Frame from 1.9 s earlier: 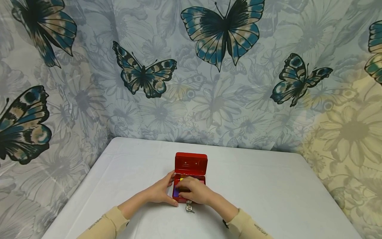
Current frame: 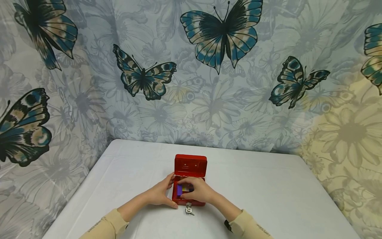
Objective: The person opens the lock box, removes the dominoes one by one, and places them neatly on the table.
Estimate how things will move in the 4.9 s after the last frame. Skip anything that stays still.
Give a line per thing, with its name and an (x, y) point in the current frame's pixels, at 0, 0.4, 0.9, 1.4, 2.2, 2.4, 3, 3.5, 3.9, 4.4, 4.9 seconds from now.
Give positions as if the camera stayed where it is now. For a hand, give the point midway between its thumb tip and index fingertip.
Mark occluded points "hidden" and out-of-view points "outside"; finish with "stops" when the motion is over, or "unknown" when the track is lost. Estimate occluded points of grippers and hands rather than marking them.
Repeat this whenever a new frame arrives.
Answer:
purple domino: (180, 191) (182, 189) (186, 189) (191, 190) (201, 190) (204, 190) (211, 191) (211, 194) stops
right hand: (184, 191) (186, 190) (191, 190) (195, 190) (206, 190) (209, 190) (216, 192) (216, 195) stops

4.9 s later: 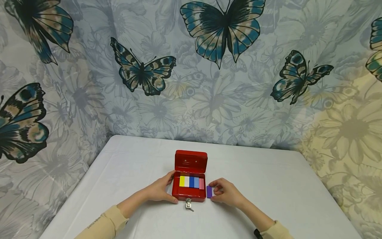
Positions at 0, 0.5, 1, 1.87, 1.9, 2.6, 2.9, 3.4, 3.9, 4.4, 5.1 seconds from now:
right hand: (215, 193) (214, 193) (215, 192) (217, 185) (217, 185) (211, 180) (207, 180) (199, 180) (193, 183) (188, 185) (187, 185)

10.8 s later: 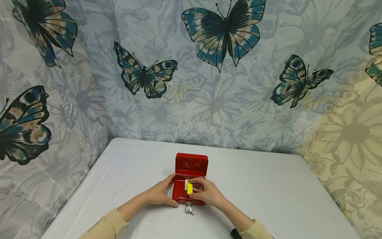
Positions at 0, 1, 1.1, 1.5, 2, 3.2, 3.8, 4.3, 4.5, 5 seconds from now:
yellow domino: (190, 189) (198, 188) (199, 188) (205, 187) (210, 188) (216, 195) stops
right hand: (193, 190) (202, 189) (203, 189) (208, 187) (214, 189) (220, 195) stops

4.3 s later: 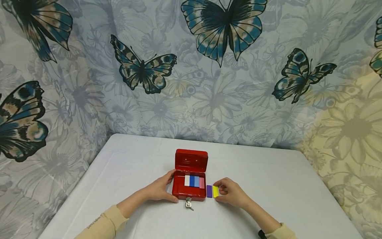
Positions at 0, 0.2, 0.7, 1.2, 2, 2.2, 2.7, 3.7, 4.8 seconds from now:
right hand: (219, 193) (220, 193) (220, 192) (221, 191) (222, 188) (221, 187) (217, 182) (202, 178) (191, 182)

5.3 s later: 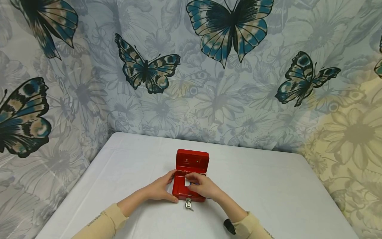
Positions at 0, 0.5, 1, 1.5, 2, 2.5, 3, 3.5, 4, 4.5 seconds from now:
white domino: (187, 181) (185, 184) (185, 184) (185, 183) (184, 185) (182, 185) (180, 187) stops
right hand: (191, 184) (190, 185) (192, 182) (191, 182) (190, 184) (189, 185) (187, 186) (185, 188) stops

